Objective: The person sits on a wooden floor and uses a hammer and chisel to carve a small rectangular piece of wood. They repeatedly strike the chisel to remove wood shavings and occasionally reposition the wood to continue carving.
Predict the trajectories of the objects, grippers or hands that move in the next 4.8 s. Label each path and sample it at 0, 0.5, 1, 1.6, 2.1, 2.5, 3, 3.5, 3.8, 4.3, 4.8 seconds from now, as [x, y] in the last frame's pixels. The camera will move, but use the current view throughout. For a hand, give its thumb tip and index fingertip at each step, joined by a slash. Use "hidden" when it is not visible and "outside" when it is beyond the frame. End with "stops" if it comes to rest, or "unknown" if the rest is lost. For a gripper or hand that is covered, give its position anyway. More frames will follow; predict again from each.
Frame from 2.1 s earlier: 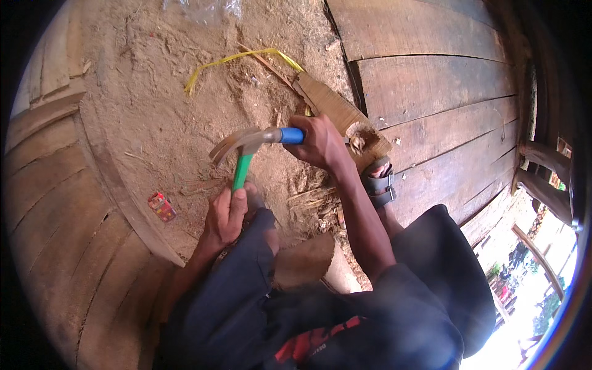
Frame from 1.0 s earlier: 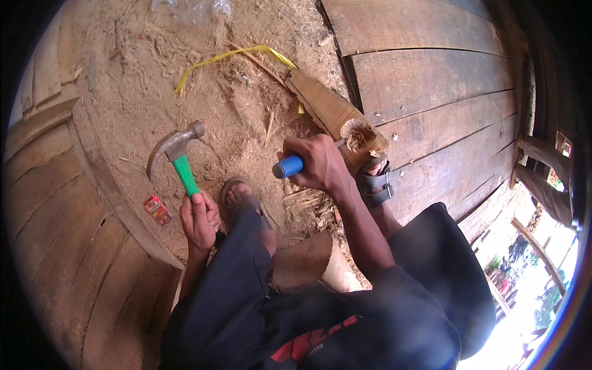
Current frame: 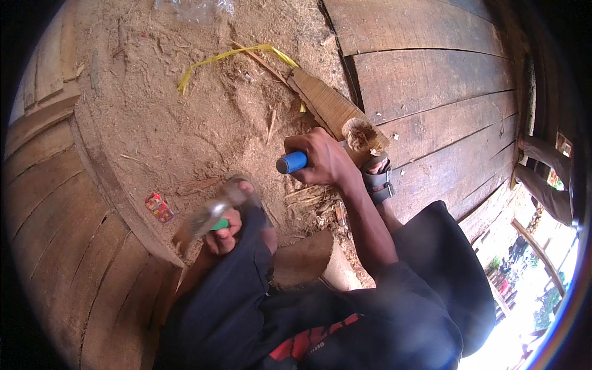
claw hammer with green and black handle: [216, 224] [215, 225] [219, 217] [243, 200] [236, 190] [199, 188] [203, 192] [203, 193] [209, 197] [209, 196] [227, 217]
chisel with blue handle: [313, 156] [314, 154] [313, 152] [316, 151] [309, 146] [316, 158] [300, 150] [312, 159] [312, 162] [314, 165] [316, 160]
left hand: [228, 220]/[237, 215] [230, 227]/[235, 227] [230, 229]/[238, 226] [242, 213]/[240, 214] [236, 201]/[241, 208] [199, 199]/[215, 207] [204, 202]/[217, 209] [203, 206]/[219, 211] [206, 209]/[221, 214] [208, 206]/[222, 213] [236, 220]/[236, 214]
right hand: [294, 169]/[301, 159] [292, 165]/[302, 156] [288, 165]/[299, 157] [292, 164]/[300, 154] [287, 159]/[290, 144] [278, 155]/[299, 163] [262, 147]/[281, 156] [281, 158]/[296, 164] [281, 161]/[297, 168] [283, 162]/[299, 171] [287, 154]/[302, 163]

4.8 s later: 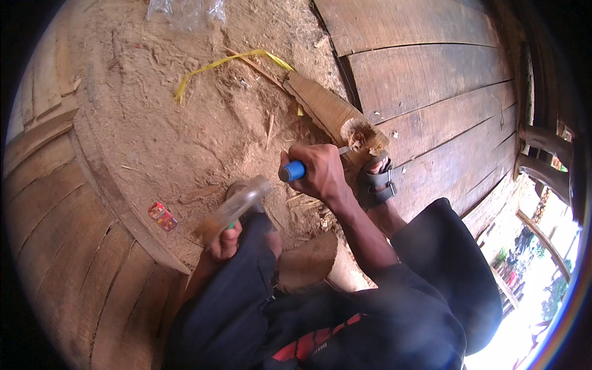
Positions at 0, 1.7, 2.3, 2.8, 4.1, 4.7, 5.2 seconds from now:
claw hammer with green and black handle: [228, 225] [253, 228] [248, 230] [234, 234] [220, 188] [195, 194] [221, 174]
chisel with blue handle: [315, 163] [320, 171] [319, 172] [317, 174] [312, 157] [307, 133] [313, 128]
left hand: [237, 228]/[237, 221] [256, 242]/[250, 230] [253, 237]/[248, 227] [245, 238]/[241, 231] [219, 197]/[230, 206] [208, 203]/[221, 187] [223, 188]/[235, 185]
right hand: [285, 158]/[301, 167] [294, 186]/[298, 180] [291, 183]/[306, 183] [298, 189]/[298, 183] [280, 153]/[297, 157] [271, 125]/[289, 130] [281, 116]/[295, 121]

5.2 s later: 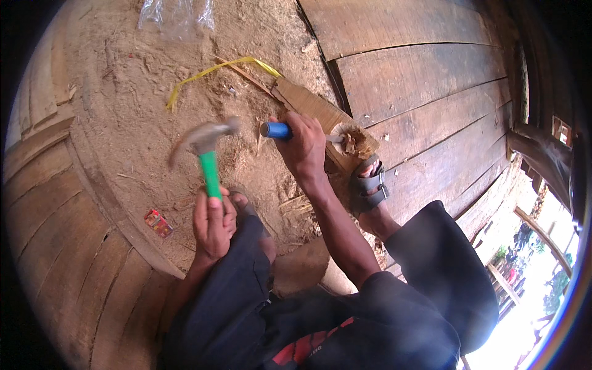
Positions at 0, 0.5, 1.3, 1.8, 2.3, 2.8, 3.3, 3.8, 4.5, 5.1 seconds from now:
claw hammer with green and black handle: [212, 181] [182, 173] [223, 169] [203, 157] [199, 144] [225, 143] [189, 139] [224, 150] [216, 148] [226, 150]
chisel with blue handle: [302, 134] [301, 130] [305, 130] [301, 128] [298, 121] stops
left hand: [214, 195]/[226, 192] [182, 185]/[200, 181] [214, 183]/[229, 183] [205, 171]/[220, 168] [197, 153]/[212, 154] [217, 147]/[227, 152] [193, 140]/[209, 140] [215, 148]/[229, 152] [207, 146]/[226, 152] [208, 145]/[226, 151]
right hand: [271, 123]/[284, 128] [269, 120]/[285, 122] [272, 120]/[289, 122] [272, 119]/[286, 120] [271, 114]/[279, 112] [272, 109]/[277, 108] [271, 108]/[276, 109] [274, 107]/[277, 109] stops

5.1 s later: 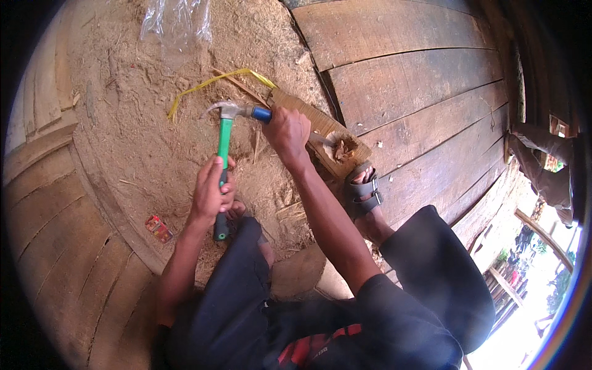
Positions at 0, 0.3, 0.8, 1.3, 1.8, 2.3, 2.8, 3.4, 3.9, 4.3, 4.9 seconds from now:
claw hammer with green and black handle: [223, 159] [226, 157] [189, 170] [184, 171] [169, 181] [196, 182] [174, 177] [190, 183] [209, 180] [215, 187] [225, 191]
chisel with blue handle: [290, 127] [291, 126] [383, 170] [351, 158] [294, 146] [283, 130] [296, 137] [292, 140] [292, 144] stops
left hand: [206, 154]/[223, 159] [209, 153]/[227, 159] [187, 167]/[200, 169] [176, 171]/[194, 170] [159, 184]/[181, 179] [196, 190]/[214, 189] [166, 183]/[188, 178] [200, 189]/[217, 188] [211, 188]/[227, 191] [208, 194]/[224, 198] [215, 200]/[227, 206]
right hand: [274, 115]/[274, 119] [270, 117]/[274, 119] [383, 157]/[381, 168] [328, 138]/[331, 154] [267, 134]/[279, 142] [260, 127]/[265, 123] [271, 130]/[277, 128] [268, 139]/[275, 136] [266, 143]/[275, 141] stops

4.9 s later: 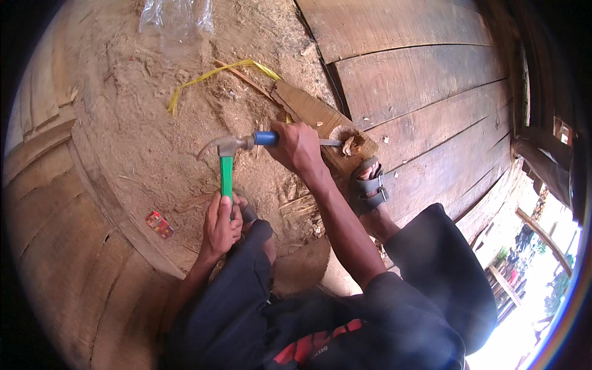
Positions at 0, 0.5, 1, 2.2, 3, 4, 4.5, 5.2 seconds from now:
claw hammer with green and black handle: [227, 187] [198, 185] [176, 179] [207, 172] [98, 243] hidden hidden outside
chisel with blue handle: [294, 140] [292, 138] [292, 143] [467, 179] [371, 115] [379, 145] [389, 117] [443, 240]
tapered wood block with carved hollow: [325, 120] [325, 120] [325, 120] [325, 120] [350, 113] [381, 141] [371, 122] [396, 133]
left hand: [216, 196]/[229, 202] [198, 195]/[212, 195] [174, 183]/[192, 183] [221, 187]/[215, 173] [104, 257]/[105, 241] unknown
right hand: [267, 140]/[276, 139] [268, 138]/[276, 136] [266, 141]/[271, 139] [450, 192]/[442, 175] [339, 108]/[341, 94] [373, 142]/[376, 122] [376, 110]/[380, 106] [442, 226]/[442, 221]

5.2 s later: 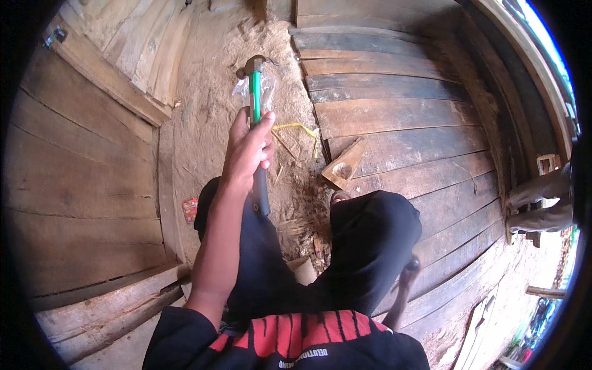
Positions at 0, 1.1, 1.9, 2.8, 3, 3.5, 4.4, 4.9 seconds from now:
claw hammer with green and black handle: [256, 118] [249, 109] [246, 125] [256, 84] [275, 89] [260, 95] [275, 112] [296, 113]
chisel with blue handle: [410, 268] [356, 116] [348, 120] [346, 121] [349, 121] [343, 118] [343, 120] hidden
left hand: [270, 113]/[266, 120] [262, 98]/[257, 108] [246, 99]/[244, 110] [259, 85]/[266, 97] [283, 98]/[279, 116] [275, 104]/[274, 115] [283, 111]/[279, 123] [290, 107]/[288, 119]
right hand: [406, 253]/[407, 251] [335, 116]/[344, 115] [328, 122]/[337, 111] [325, 122]/[330, 114] [332, 124]/[337, 117] [330, 124]/[336, 118] [330, 127]/[338, 121] [340, 129]/[341, 126]

